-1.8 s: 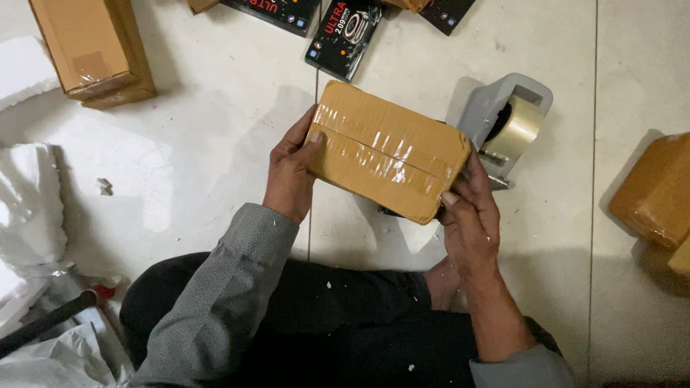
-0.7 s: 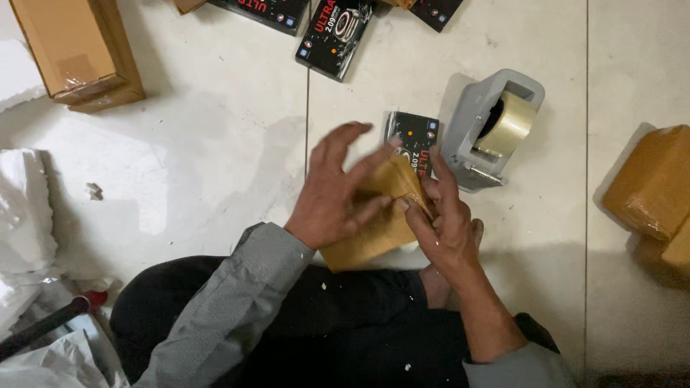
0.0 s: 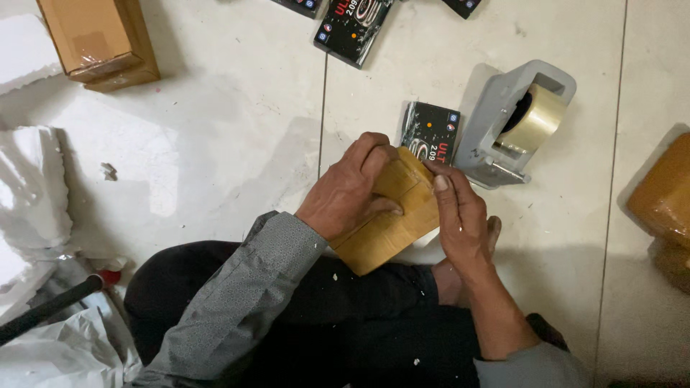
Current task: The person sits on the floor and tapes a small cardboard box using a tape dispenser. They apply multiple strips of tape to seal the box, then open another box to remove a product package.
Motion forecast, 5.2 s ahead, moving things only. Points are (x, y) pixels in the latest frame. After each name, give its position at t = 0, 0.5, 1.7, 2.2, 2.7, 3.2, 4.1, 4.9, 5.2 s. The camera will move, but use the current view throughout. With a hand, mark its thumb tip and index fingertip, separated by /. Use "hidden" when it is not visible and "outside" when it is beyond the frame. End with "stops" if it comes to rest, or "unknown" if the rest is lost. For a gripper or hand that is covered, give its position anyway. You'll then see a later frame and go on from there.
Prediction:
small taped brown cardboard box: (386, 211) (387, 206) (396, 218) (395, 220) (396, 219) (404, 219) (395, 216) (398, 244) (408, 218)
left hand: (396, 213)/(393, 156) (389, 229)/(392, 165) (400, 206)/(380, 163) (405, 219)/(384, 178) (384, 200)/(392, 185) (399, 207)/(416, 194) (377, 212)/(374, 184) (375, 235)/(374, 226) (382, 219)/(362, 204)
right hand: (441, 179)/(430, 166) (429, 184)/(428, 164) (438, 172)/(424, 167) (438, 172)/(421, 163) (444, 175)/(414, 162) (444, 181)/(435, 170) (407, 197)/(435, 155) (394, 204)/(413, 206) (425, 177)/(437, 184)

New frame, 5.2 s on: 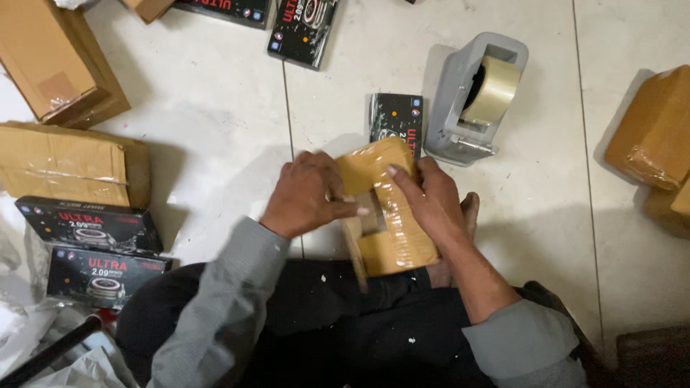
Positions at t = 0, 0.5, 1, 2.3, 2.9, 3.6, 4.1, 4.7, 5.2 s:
small taped brown cardboard box: (384, 209) (385, 165) (358, 163) (338, 178) (350, 200) (352, 198) (346, 195) (355, 195) (356, 195)
left hand: (358, 214)/(337, 202) (335, 166)/(321, 106) (303, 160)/(279, 98) (304, 123)/(299, 115) (312, 215)/(311, 193) (322, 195)/(322, 200) (305, 183)/(295, 179) (319, 202)/(300, 156) (322, 186)/(308, 161)
right hand: (392, 166)/(410, 170) (401, 163)/(455, 132) (412, 176)/(417, 153) (360, 242)/(355, 210) (354, 255)/(370, 250) (332, 223)/(323, 202) (335, 218)/(320, 193) (341, 197)/(330, 172) (355, 177)/(360, 119)

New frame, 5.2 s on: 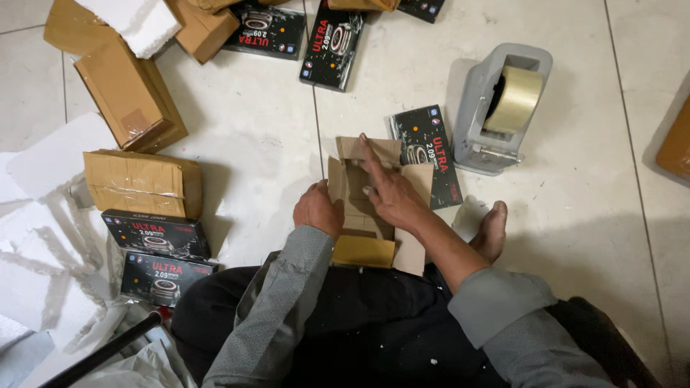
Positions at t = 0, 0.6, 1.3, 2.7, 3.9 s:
small taped brown cardboard box: (369, 209) (349, 207) (336, 213) (329, 204) (327, 205)
left hand: (337, 203)/(325, 181) (356, 210)/(360, 193) (352, 206)/(350, 175) (328, 219)/(332, 187) (346, 210)/(350, 173)
right hand: (366, 192)/(366, 138) (373, 170)/(373, 147) (362, 168)/(363, 161) (350, 162)/(359, 161) (322, 162)/(336, 163)

